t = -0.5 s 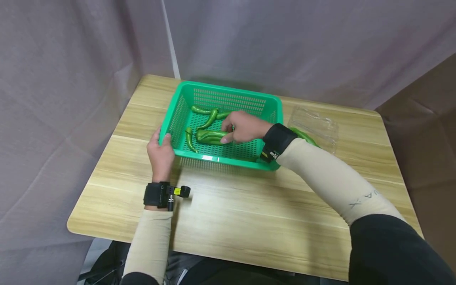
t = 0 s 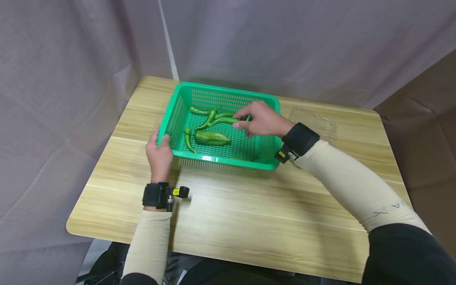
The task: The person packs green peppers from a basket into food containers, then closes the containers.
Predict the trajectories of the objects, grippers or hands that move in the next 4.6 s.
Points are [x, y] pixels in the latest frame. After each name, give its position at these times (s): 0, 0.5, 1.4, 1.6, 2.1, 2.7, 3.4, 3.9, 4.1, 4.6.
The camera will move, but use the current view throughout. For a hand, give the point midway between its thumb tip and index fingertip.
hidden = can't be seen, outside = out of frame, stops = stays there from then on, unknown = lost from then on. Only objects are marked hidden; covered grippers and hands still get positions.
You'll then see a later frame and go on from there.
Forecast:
slender green pepper: [226, 120] [238, 116] [281, 111] [292, 112] [304, 131] [295, 152] [293, 155] [291, 156] stops
right hand: [241, 124] [253, 120] [293, 118] [302, 120] [313, 136] [309, 155] [307, 157] [303, 156] stops

